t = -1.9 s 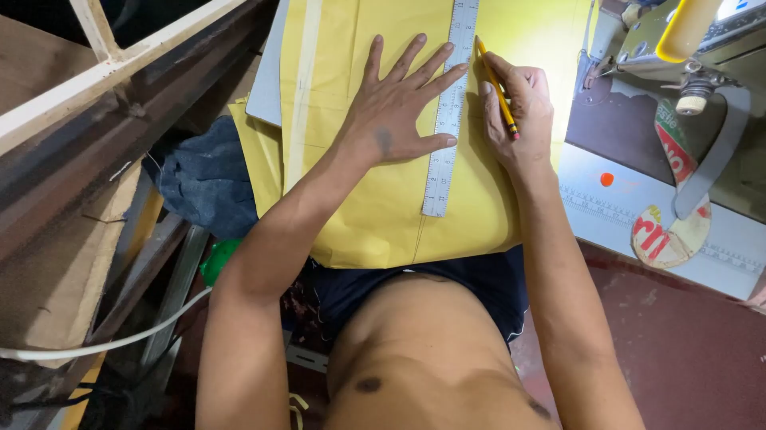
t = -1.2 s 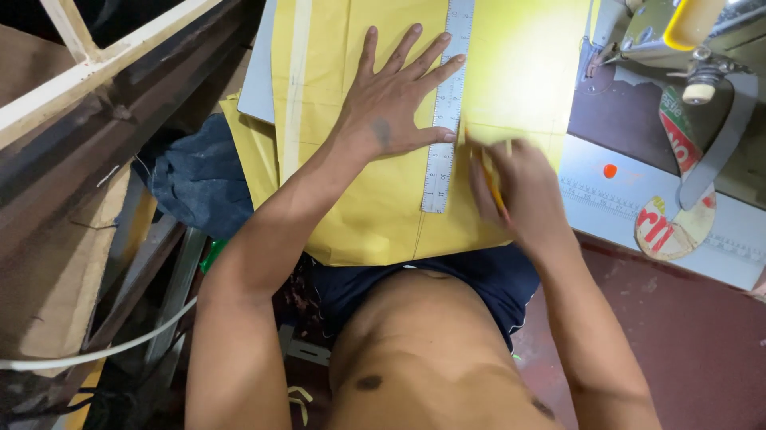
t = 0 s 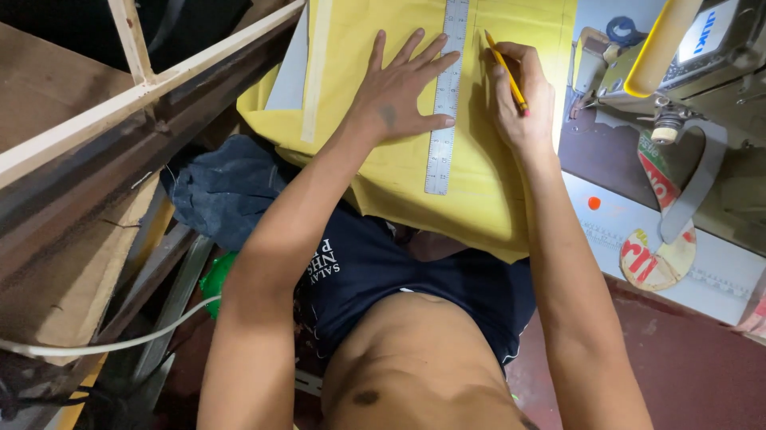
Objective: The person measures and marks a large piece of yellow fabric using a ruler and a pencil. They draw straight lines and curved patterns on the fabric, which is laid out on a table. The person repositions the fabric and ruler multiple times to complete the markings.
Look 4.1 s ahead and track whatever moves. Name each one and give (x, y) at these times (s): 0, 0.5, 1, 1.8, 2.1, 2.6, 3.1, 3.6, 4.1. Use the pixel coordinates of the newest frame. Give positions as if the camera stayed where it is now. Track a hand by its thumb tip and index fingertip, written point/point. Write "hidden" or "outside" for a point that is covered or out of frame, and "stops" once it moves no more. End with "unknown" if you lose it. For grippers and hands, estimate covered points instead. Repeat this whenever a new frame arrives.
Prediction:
metal ruler: (449, 87) (445, 91) (451, 98) (456, 76) (454, 72) (455, 77) (456, 93) stops
yellow pencil: (505, 72) (496, 69) (497, 68) (503, 46) (498, 38) (501, 43) (501, 48) (496, 41) (492, 48)
left hand: (451, 122)/(459, 52) (445, 131)/(457, 56) (450, 140)/(463, 63) (455, 119)/(466, 40) (454, 116)/(463, 37) (453, 119)/(461, 41) (455, 134)/(463, 57) stops
right hand: (499, 63)/(498, 50) (489, 66)/(488, 45) (489, 61)/(479, 52) (496, 39)/(494, 18) (488, 35)/(488, 11) (489, 25)/(489, 44) (492, 29)/(485, 35) (490, 36)/(483, 10) (490, 43)/(483, 31)

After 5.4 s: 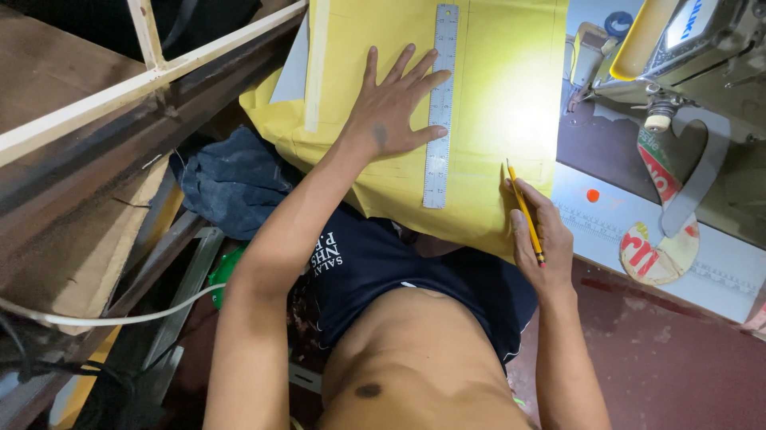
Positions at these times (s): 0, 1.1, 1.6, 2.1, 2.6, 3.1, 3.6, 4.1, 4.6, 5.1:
metal ruler: (440, 105) (436, 164) (407, 141) (408, 143) (409, 144) (412, 144) (413, 147) (426, 148) stops
yellow pencil: (524, 210) (521, 218) (532, 226) (522, 206) (513, 187) (459, 156) (461, 156) (544, 173) (551, 152) (500, 146)
left hand: (444, 131)/(447, 72) (436, 200)/(437, 125) (410, 174)/(407, 103) unknown
right hand: (515, 214)/(519, 184) (509, 219)/(515, 193) (518, 226)/(511, 201) (603, 426)/outside (504, 192)/(503, 195) (492, 162)/(463, 155) (499, 160)/(471, 151) (534, 168)/(524, 160) (528, 143)/(499, 148) (478, 135)/(467, 137)

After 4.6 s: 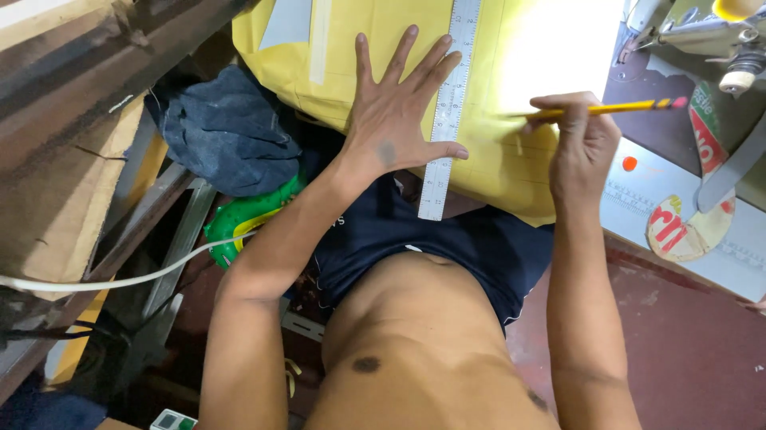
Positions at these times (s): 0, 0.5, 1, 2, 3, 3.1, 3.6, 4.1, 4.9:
metal ruler: (450, 104) (446, 103) (444, 105) (453, 36) (453, 20) (454, 21) (454, 21) (457, 17) (449, 64)
yellow pencil: (598, 110) (535, 100) (531, 102) outside outside outside outside (526, 205) (520, 159)
left hand: (467, 155)/(458, 50) (465, 155)/(455, 49) (464, 154)/(453, 49) (462, 68)/outside (454, 53)/outside (455, 51)/outside (455, 52)/outside (454, 54)/outside (450, 107)/(457, 13)
right hand: (573, 97)/(533, 102) (511, 85)/(496, 86) (506, 86)/(493, 88) outside outside outside outside (510, 188)/(491, 161) (509, 147)/(504, 134)

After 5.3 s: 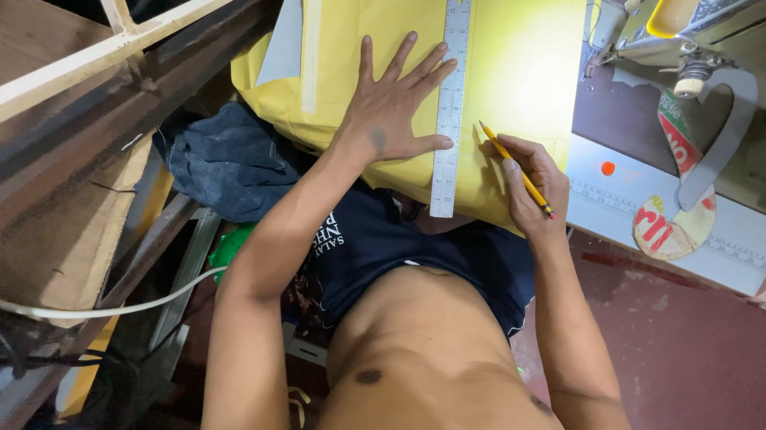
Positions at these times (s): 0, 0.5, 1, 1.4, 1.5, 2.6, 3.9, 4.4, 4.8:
yellow fabric: (440, 66) (440, 66) (440, 66) (440, 66) (440, 66) (440, 66) (440, 66) (436, 53) (434, 47)
metal ruler: (451, 103) (454, 111) (452, 112) (453, 111) (453, 111) (446, 107) (453, 73) (450, 143) (458, 73)
yellow pencil: (517, 170) (512, 155) (510, 146) (509, 146) (510, 147) (496, 15) (532, 188) (531, 161) (527, 117)
left hand: (452, 144)/(455, 59) (454, 157)/(459, 67) (454, 158)/(457, 67) (454, 158)/(458, 67) (454, 158)/(458, 67) (450, 140)/(447, 57) (460, 116)/(457, 28) (456, 177)/(448, 100) (460, 108)/(461, 20)
right hand: (507, 157)/(500, 140) (495, 140)/(491, 125) (496, 128)/(485, 119) (493, 128)/(483, 124) (492, 129)/(482, 127) (486, 8)/outside (514, 175)/(497, 163) (520, 151)/(521, 131) (514, 109)/(517, 93)

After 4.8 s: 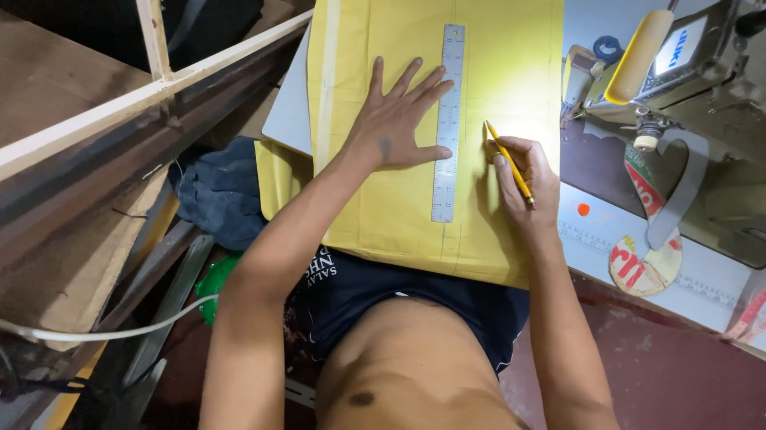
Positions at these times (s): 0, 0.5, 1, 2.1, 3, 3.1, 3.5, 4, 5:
yellow fabric: (433, 102) (433, 102) (433, 102) (433, 102) (433, 102) (433, 102) (439, 118) (446, 96) (454, 91)
metal ruler: (449, 123) (447, 125) (446, 136) (443, 137) (442, 133) (429, 144) (412, 142) (390, 128) (382, 134)
yellow pencil: (510, 164) (510, 163) (508, 153) (488, 90) (506, 198) (490, 199) (482, 199) (462, 197) (510, 198)
left hand: (451, 154)/(452, 80) (450, 154)/(450, 81) (452, 167)/(448, 97) (442, 167)/(448, 98) (443, 170)/(444, 98) (437, 174)/(425, 104) (425, 172)/(403, 103) (410, 157)/(374, 87) (417, 154)/(359, 102)
right hand: (498, 157)/(501, 143) (500, 157)/(500, 142) (499, 142)/(497, 123) (476, 81)/(474, 69) (496, 193)/(490, 172) (483, 199)/(478, 172) (467, 204)/(471, 172) (447, 207)/(452, 169) (497, 198)/(490, 174)

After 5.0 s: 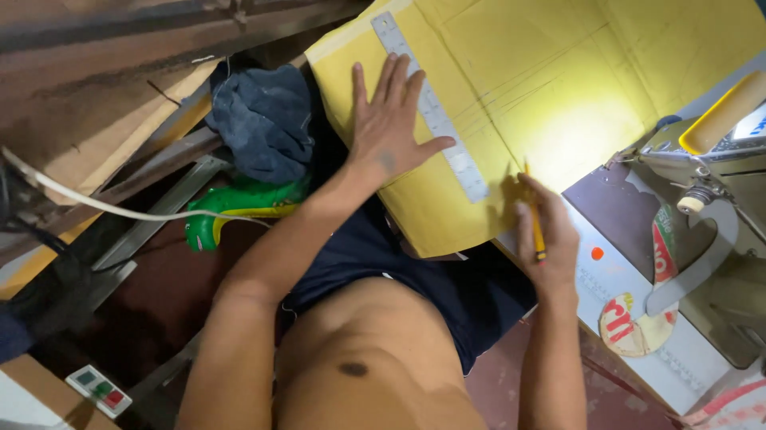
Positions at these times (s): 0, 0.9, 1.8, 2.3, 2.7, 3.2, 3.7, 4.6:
yellow fabric: (527, 78) (536, 74) (565, 71) (565, 71) (530, 77) (498, 70) (516, 44) outside
metal ruler: (430, 107) (443, 105) (446, 99) (446, 96) (527, 151) (581, 297) (566, 297) outside
yellow pencil: (534, 211) (566, 202) (511, 178) (503, 166) (583, 249) (604, 412) (618, 419) outside
left hand: (457, 139)/(418, 69) (467, 135)/(422, 64) (470, 135)/(434, 65) (467, 126)/(429, 56) (512, 234)/(521, 175) (545, 180)/(542, 108) (554, 132)/(546, 94) outside
right hand: (521, 207)/(523, 182) (558, 194)/(559, 168) (484, 180)/(501, 151) (480, 166)/(497, 157) (566, 235)/(580, 235) (591, 384)/(606, 389) (600, 391)/(616, 398) outside

